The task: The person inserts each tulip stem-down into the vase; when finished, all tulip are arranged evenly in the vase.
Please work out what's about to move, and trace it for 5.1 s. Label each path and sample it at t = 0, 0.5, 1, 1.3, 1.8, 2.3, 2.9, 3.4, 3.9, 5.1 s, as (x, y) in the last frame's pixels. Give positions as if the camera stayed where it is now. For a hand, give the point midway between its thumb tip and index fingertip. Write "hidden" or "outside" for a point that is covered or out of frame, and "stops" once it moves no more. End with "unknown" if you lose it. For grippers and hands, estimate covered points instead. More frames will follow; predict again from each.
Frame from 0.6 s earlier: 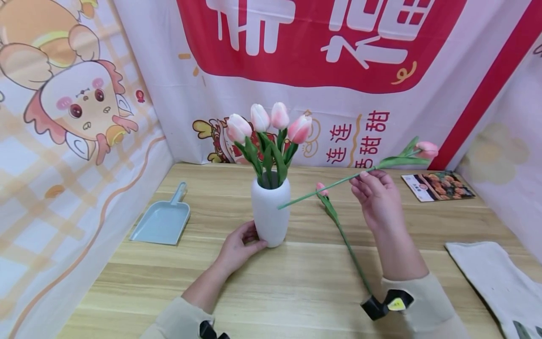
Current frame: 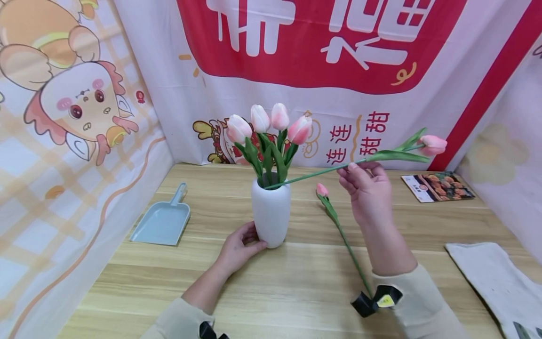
pink tulip with green stem: (359, 162) (352, 158) (326, 156) (300, 157) (274, 158) (264, 167) stops
right hand: (349, 163) (332, 161) (296, 171) (279, 179) (266, 180) (267, 180) (307, 189) (331, 210) (339, 227) (338, 234)

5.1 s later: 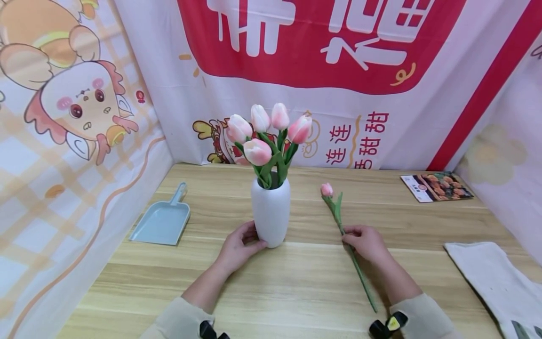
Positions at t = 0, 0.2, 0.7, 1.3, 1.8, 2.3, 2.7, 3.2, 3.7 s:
pink tulip with green stem: (346, 238) (345, 236) (342, 219) (353, 204) (367, 186) (377, 174) (384, 173) (368, 170) (317, 156)
right hand: (338, 234) (338, 231) (337, 217) (346, 205) (360, 186) (364, 173) (355, 171) (318, 175) (286, 181)

